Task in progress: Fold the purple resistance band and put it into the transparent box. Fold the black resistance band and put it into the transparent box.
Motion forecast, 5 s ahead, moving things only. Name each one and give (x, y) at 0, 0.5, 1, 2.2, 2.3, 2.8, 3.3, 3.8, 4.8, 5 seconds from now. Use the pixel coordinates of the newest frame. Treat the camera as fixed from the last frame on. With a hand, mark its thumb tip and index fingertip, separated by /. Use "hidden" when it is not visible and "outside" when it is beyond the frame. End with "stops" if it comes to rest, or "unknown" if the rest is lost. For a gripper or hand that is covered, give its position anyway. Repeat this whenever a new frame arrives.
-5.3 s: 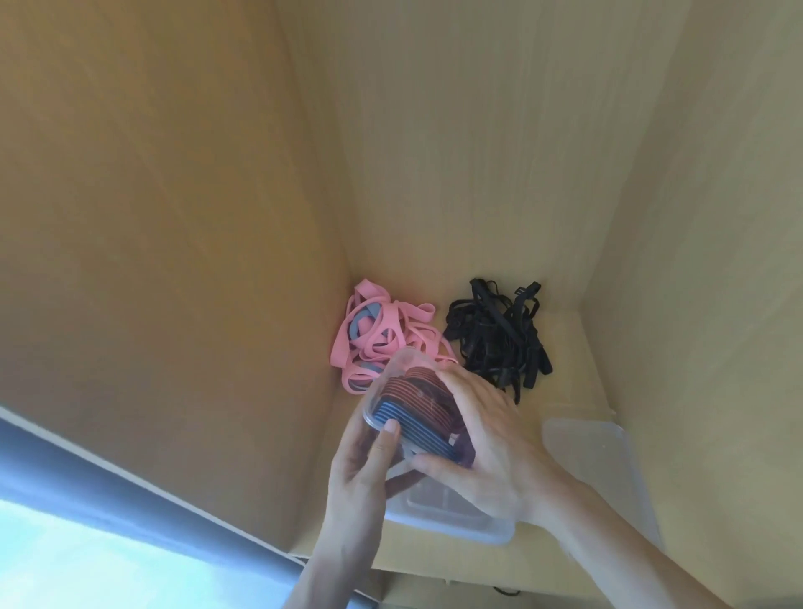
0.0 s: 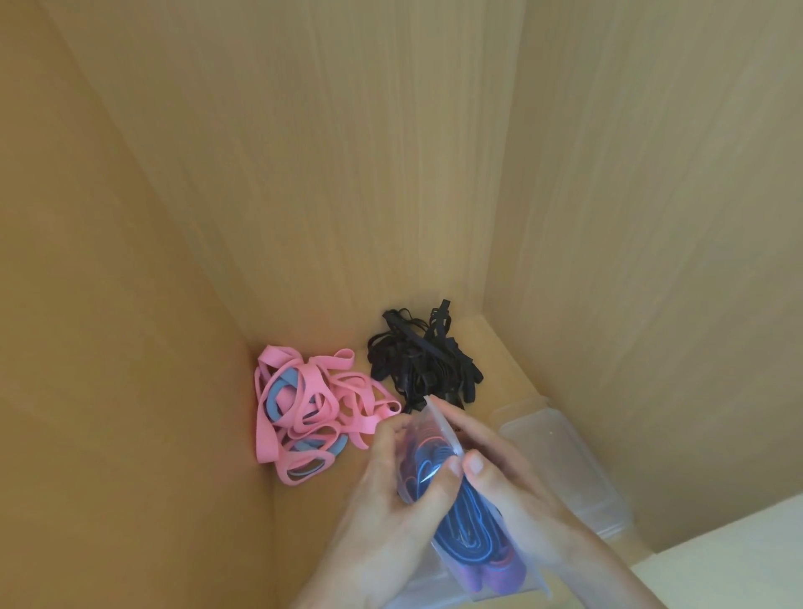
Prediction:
transparent box filled with folded colored bands: (464, 509) (469, 486) (455, 396) (503, 341) (493, 337) (475, 333) (477, 342) stops
black resistance band with hooks: (429, 368) (429, 368) (429, 368) (417, 385) (416, 385) (418, 382) (418, 382) (422, 392) (424, 292) (428, 274)
left hand: (457, 470)/(437, 420) (453, 446)/(440, 411) (399, 363)/(428, 365) (445, 376)/(437, 356) (443, 373)/(436, 351) (393, 397)/(397, 369) (373, 520)/(376, 492) (359, 522)/(370, 500) (394, 375)/(387, 342) (435, 329)/(406, 275)

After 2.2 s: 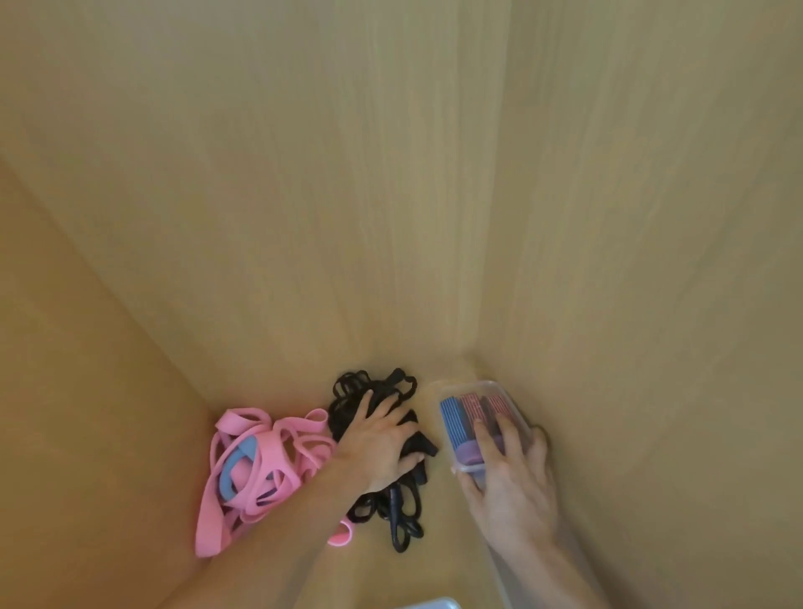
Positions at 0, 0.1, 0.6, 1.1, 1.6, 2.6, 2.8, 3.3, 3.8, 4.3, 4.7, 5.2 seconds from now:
transparent box filled with folded colored bands: (483, 427) (473, 418) (455, 408) (454, 425) stops
black resistance band with hooks: (391, 458) (390, 461) (389, 461) (389, 461) (393, 473) (364, 404) (365, 389) (401, 298) (388, 237) (417, 240) (418, 257) (468, 346)
black resistance band with hooks: (376, 408) (376, 405) (368, 447) stops
pile of black resistance bands: (386, 450) (384, 449) (377, 482) stops
left hand: (421, 453)/(416, 425) (419, 451)/(414, 421) (352, 491)/(358, 455) outside outside (340, 484)/(331, 446) (388, 434)/(359, 363) (390, 397)/(382, 411) (339, 349)/(329, 363) (319, 367)/(324, 372) (306, 387)/(313, 397) (370, 387)/(363, 416)
right hand: (455, 473)/(480, 422) (445, 453)/(469, 406) (465, 464)/(468, 400) (421, 589)/(412, 582) (394, 501)/(412, 505) (416, 334)/(390, 378) (429, 303)/(411, 351) (513, 146)/(479, 198) outside/(572, 0) outside/(576, 64) outside (520, 146)/(486, 179)

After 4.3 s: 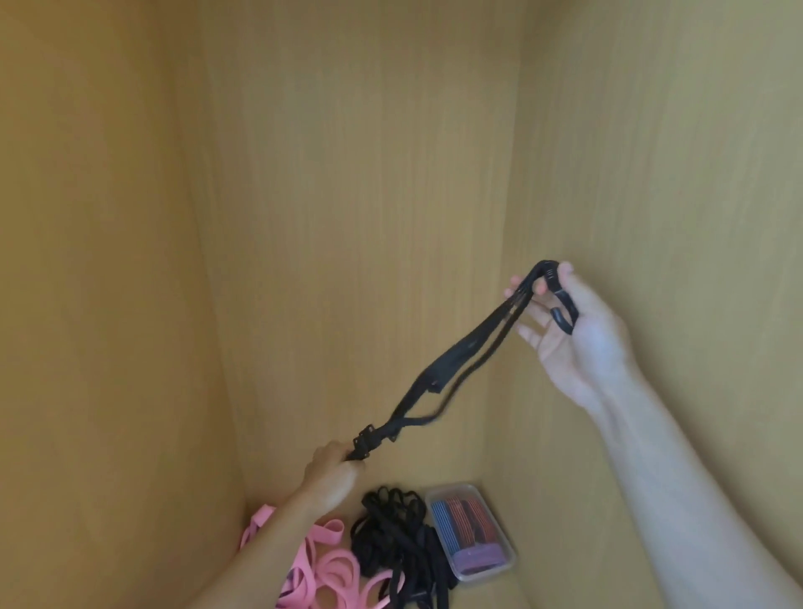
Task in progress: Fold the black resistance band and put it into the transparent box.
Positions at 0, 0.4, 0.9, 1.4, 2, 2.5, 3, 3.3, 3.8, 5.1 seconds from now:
black resistance band with hooks: (452, 367) (451, 378) (485, 447) (431, 472) (412, 488) (416, 513) (417, 497) (415, 486) (387, 512) (418, 578)
left hand: (360, 463)/(363, 469) (343, 484)/(346, 495) (402, 484)/(397, 506) (423, 440)/(446, 488) (437, 495)/(433, 494) (427, 527)/(422, 535) (395, 505)/(399, 514) (395, 471)/(381, 502) (345, 444)/(380, 481) (402, 530)/(412, 547)
right hand: (554, 266)/(538, 294) (579, 263)/(571, 273) (516, 320)/(497, 335) (440, 462)/(431, 455) (455, 501)/(448, 462) (431, 525)/(432, 513) (468, 515)/(480, 524) (450, 507)/(475, 530) (392, 559)/(399, 593) (450, 553)/(449, 563)

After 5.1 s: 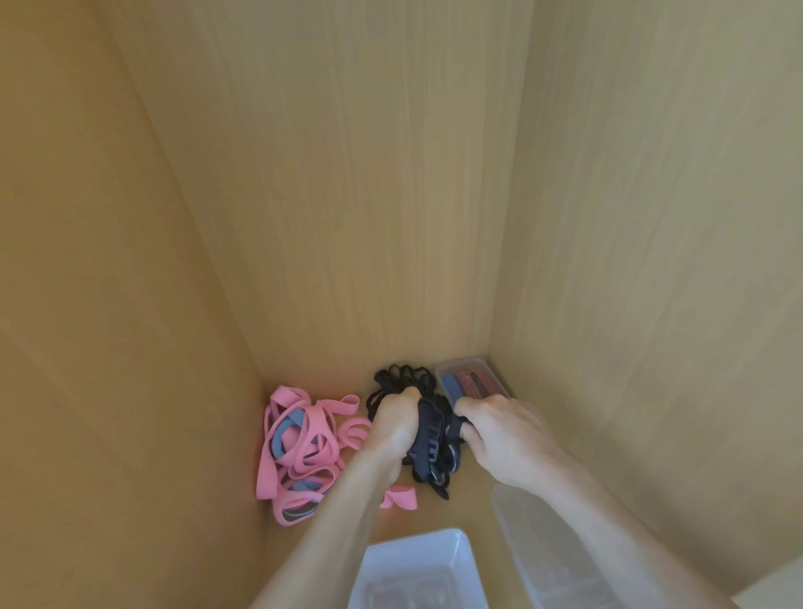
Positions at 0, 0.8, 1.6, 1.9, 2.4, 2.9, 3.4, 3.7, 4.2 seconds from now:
black resistance band with hooks: (433, 437) (431, 426) (423, 447) (420, 469) (406, 549) (389, 591) (379, 597) stops
left hand: (414, 399)/(426, 412) (395, 402)/(406, 419) (404, 427)/(425, 426) (375, 435)/(411, 436) (361, 586)/(357, 544) outside/(369, 554) outside/(378, 548) outside/(395, 563) outside/(397, 565)
right hand: (463, 415)/(462, 423) (441, 429)/(438, 417) (443, 471)/(435, 427) (440, 488)/(425, 468) (418, 569)/(413, 562) (388, 600)/outside outside/(384, 581) (403, 608)/outside (414, 582)/(407, 606)

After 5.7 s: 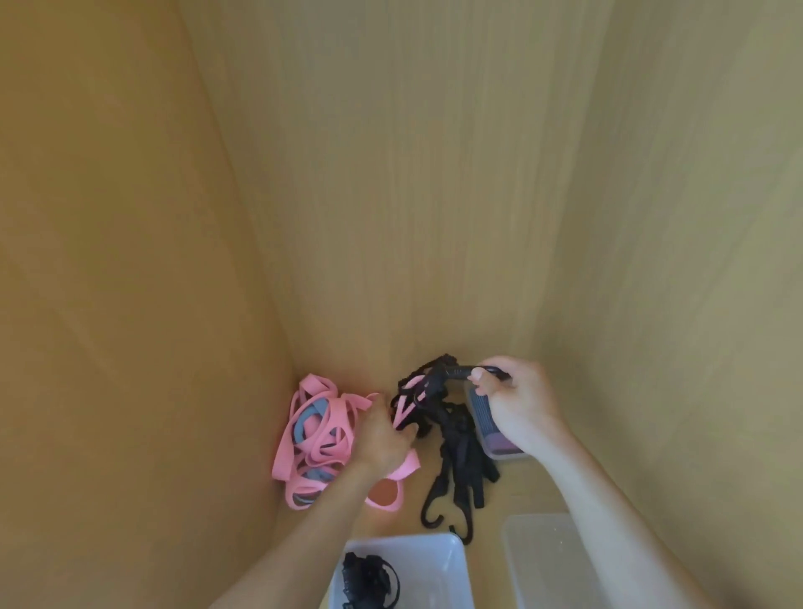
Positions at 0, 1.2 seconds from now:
black resistance band with hooks: (435, 380) (436, 308)
left hand: (415, 428)/(399, 409) (461, 336)/(450, 324)
right hand: (474, 368)/(468, 378) (494, 206)/(475, 211)

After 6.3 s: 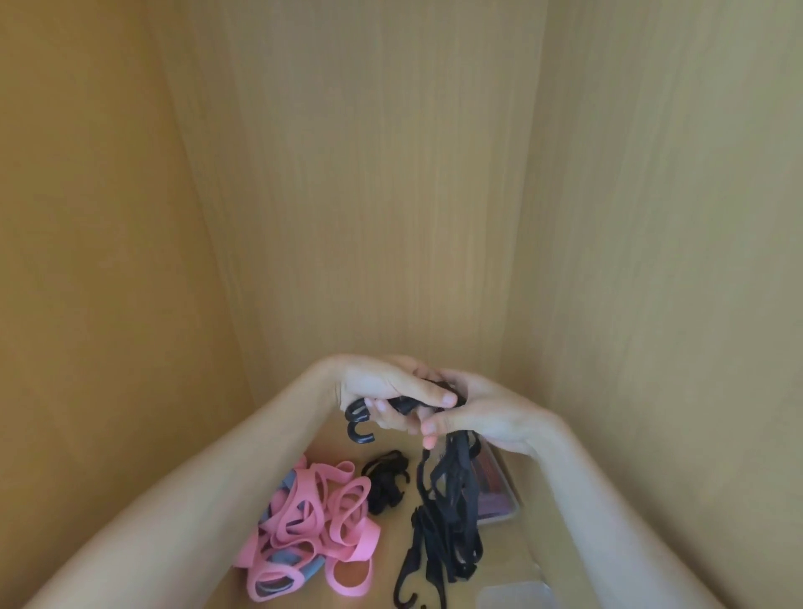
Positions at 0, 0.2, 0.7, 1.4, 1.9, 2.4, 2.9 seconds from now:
black resistance band with hooks: (452, 433) (470, 437) (428, 425) (412, 393) (405, 420) (425, 434) (394, 433)
left hand: (443, 401)/(449, 425) (450, 395)/(427, 421) (414, 323)/(397, 361) (405, 314)/(417, 353) (410, 358)/(414, 385) (402, 376)/(403, 400) (363, 382)/(386, 396)
right hand: (417, 433)/(408, 395) (430, 419)/(432, 430) (404, 400)/(407, 419) (393, 440)/(413, 448) (407, 437)/(430, 442) (424, 444)/(442, 449) (390, 498)/(392, 462)

